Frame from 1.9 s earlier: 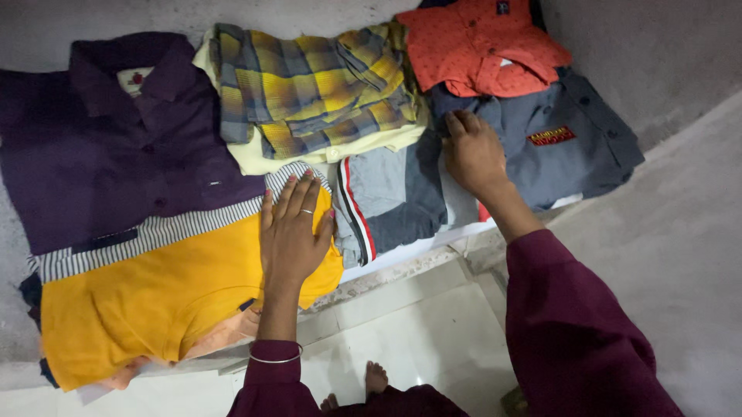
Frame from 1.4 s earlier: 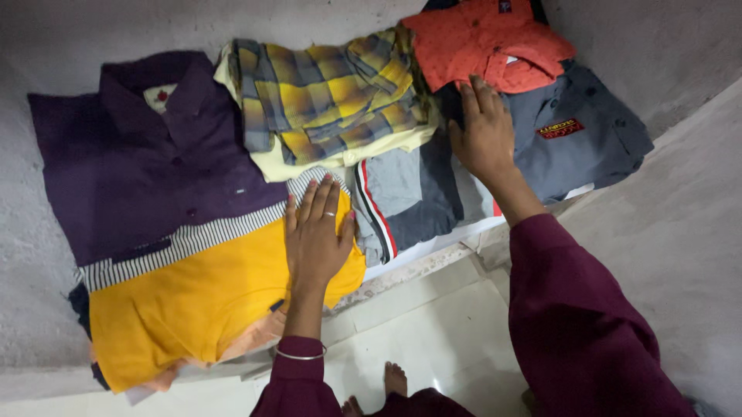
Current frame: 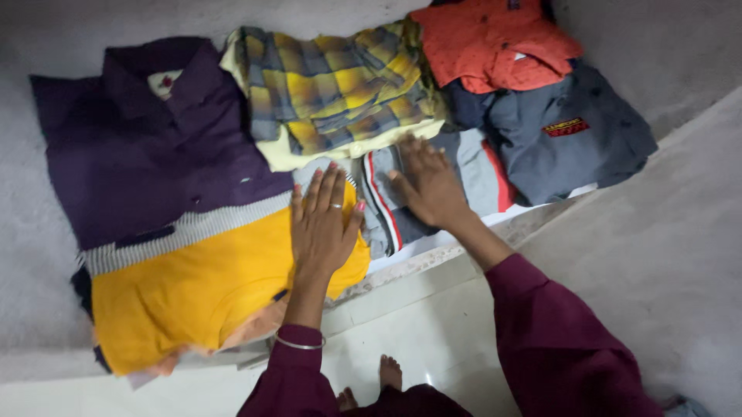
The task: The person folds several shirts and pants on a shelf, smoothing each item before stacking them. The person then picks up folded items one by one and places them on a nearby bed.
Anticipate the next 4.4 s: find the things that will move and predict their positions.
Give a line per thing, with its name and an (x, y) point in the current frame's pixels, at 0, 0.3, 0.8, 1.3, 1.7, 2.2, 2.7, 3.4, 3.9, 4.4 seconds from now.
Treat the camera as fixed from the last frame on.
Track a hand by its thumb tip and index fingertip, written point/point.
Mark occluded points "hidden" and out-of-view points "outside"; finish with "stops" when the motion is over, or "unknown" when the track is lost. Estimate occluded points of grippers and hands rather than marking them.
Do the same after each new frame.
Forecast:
left hand: (360, 206)/(340, 172) (354, 216)/(333, 178) (324, 231)/(296, 196) (318, 238)/(293, 202) (326, 236)/(302, 201) (321, 238)/(298, 204) (319, 237)/(294, 202) (411, 218)/(396, 185) (423, 219)/(412, 186) (425, 228)/(413, 193)
right hand: (395, 176)/(407, 140) (362, 195)/(374, 153) (333, 236)/(328, 198) (331, 242)/(331, 205) (358, 263)/(358, 228) (394, 248)/(403, 209) (393, 252)/(401, 212) (398, 251)/(402, 215) (404, 257)/(411, 212) (431, 249)/(435, 205)

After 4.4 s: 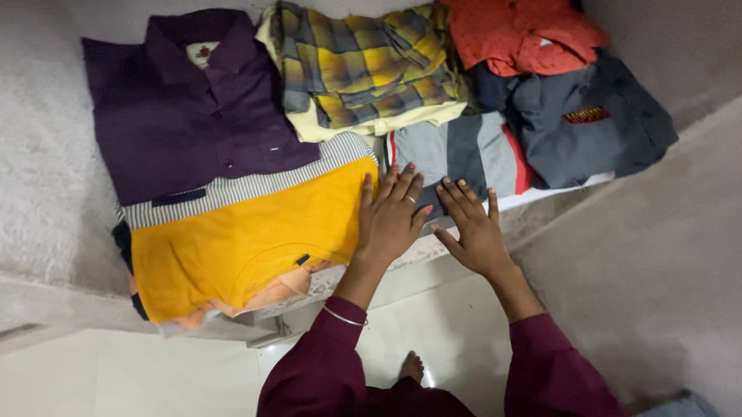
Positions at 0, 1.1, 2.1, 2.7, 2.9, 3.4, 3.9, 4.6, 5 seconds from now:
left hand: (429, 209)/(419, 175) (430, 205)/(413, 183) (550, 154)/(541, 121) (524, 139)/(514, 112) (523, 145)/(512, 116) (528, 150)/(513, 115) (528, 153)/(515, 118) (544, 175)/(525, 135) (540, 170)/(519, 138)
right hand: (433, 231)/(440, 187) (527, 179)/(546, 145) (523, 155)/(530, 117) (509, 181)/(516, 137) (525, 180)/(526, 141) (604, 152)/(612, 128) (614, 156)/(626, 134) (593, 172)/(592, 145) (595, 170)/(602, 138)

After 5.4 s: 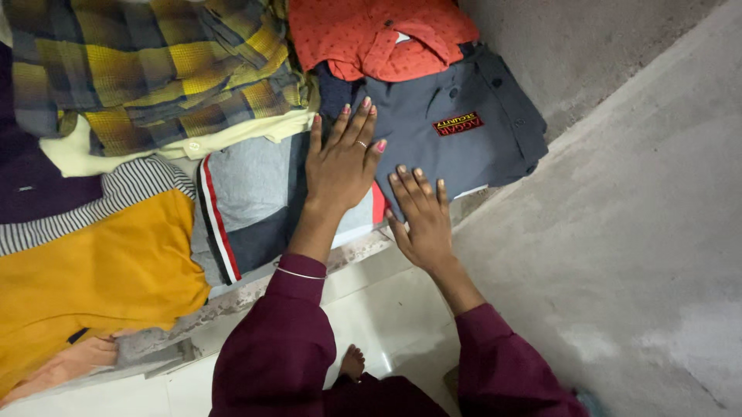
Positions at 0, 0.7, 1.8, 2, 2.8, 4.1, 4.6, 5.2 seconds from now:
left hand: (381, 145)/(370, 109) (359, 176)/(352, 138) (354, 187)/(330, 158) (354, 186)/(330, 155) (349, 188)/(328, 156) (342, 189)/(320, 157) (344, 190)/(321, 159) (327, 203)/(303, 169)
right hand: (390, 213)/(394, 175) (390, 230)/(407, 193) (381, 207)/(387, 175) (381, 209)/(388, 174) (375, 211)/(385, 171) (366, 211)/(378, 174) (368, 211)/(380, 175) (358, 205)/(378, 169)

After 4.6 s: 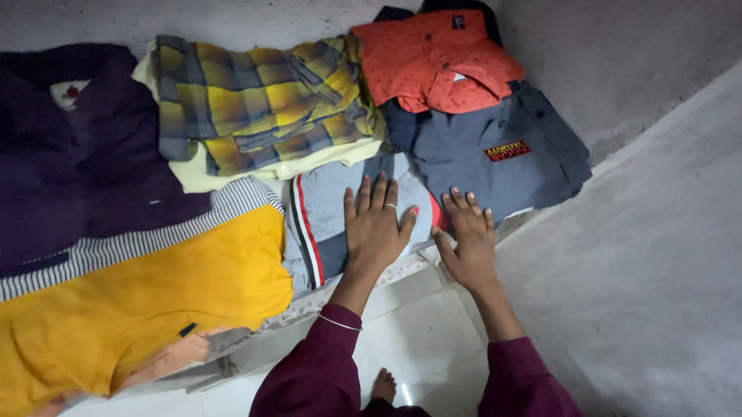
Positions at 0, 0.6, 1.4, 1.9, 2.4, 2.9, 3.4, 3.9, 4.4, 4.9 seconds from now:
folded purple button-up shirt: (79, 162) (79, 162) (79, 162) (79, 162) (79, 162) (79, 162) (92, 152) (98, 143) (102, 138) (114, 148)
left hand: (414, 210)/(390, 182) (399, 222)/(376, 191) (297, 232)/(277, 201) (239, 250)/(212, 214) (202, 238)/(176, 216) (103, 193)/(113, 194) (84, 183)/(90, 193) (47, 171)/(78, 166) (58, 182)/(70, 162) (69, 194)/(75, 175)
right hand: (434, 230)/(446, 197) (426, 225)/(443, 192) (374, 222)/(388, 195) (374, 223)/(386, 196) (277, 209)/(283, 168) (244, 215)/(241, 176) (233, 222)/(228, 208) (196, 182)/(181, 198) (191, 151)/(176, 151) (207, 165)/(189, 154)

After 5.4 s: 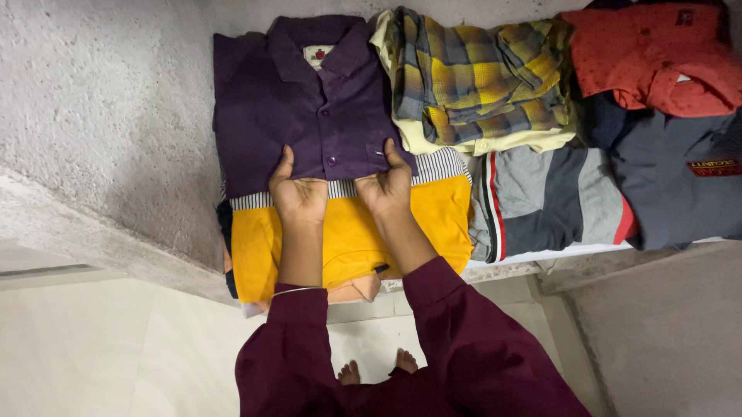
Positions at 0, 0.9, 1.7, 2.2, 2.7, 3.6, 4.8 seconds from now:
folded purple button-up shirt: (305, 114) (310, 140) (315, 137) (319, 135) (321, 134) (334, 145) (548, 324)
left hand: (287, 147)/(292, 130) (292, 184)/(295, 165) (327, 208)/(306, 179) (272, 185)/(289, 162) (259, 150)/(282, 120) (265, 129)/(293, 100) (441, 243)/(489, 239)
right hand: (389, 139)/(374, 127) (425, 185)/(398, 158) (408, 146)/(381, 125) (410, 140)/(383, 117) (407, 125)/(375, 102) (423, 120)/(388, 94) (708, 392)/(658, 317)

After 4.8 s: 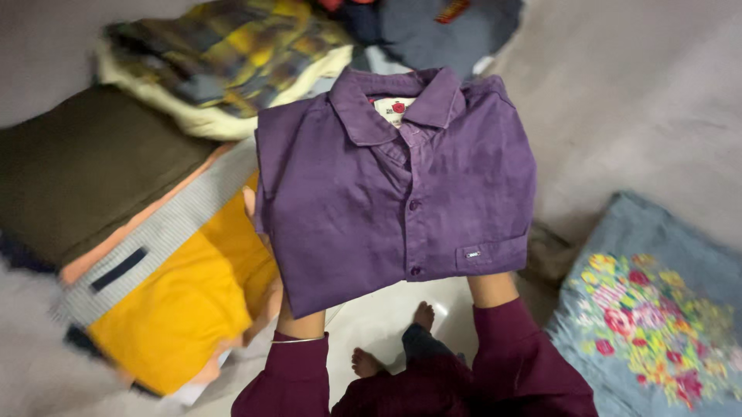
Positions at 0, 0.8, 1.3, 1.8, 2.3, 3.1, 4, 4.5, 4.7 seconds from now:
folded purple button-up shirt: (394, 191) (657, 193) (719, 241) (693, 265) (673, 281) (691, 259) (694, 249) stops
left hand: (281, 189)/(316, 161) (557, 114)/(595, 115) (678, 179)/(663, 189) (672, 219)/(682, 205) (666, 240)/(701, 228) (712, 253)/outside (650, 149)/(631, 98) (474, 135)/(426, 90) (392, 153)/(328, 120)
right hand: (509, 163)/(458, 138) outside outside outside outside/(724, 319) (709, 292)/outside (672, 166)/outside (497, 129)/(544, 83) (424, 137)/(459, 81)

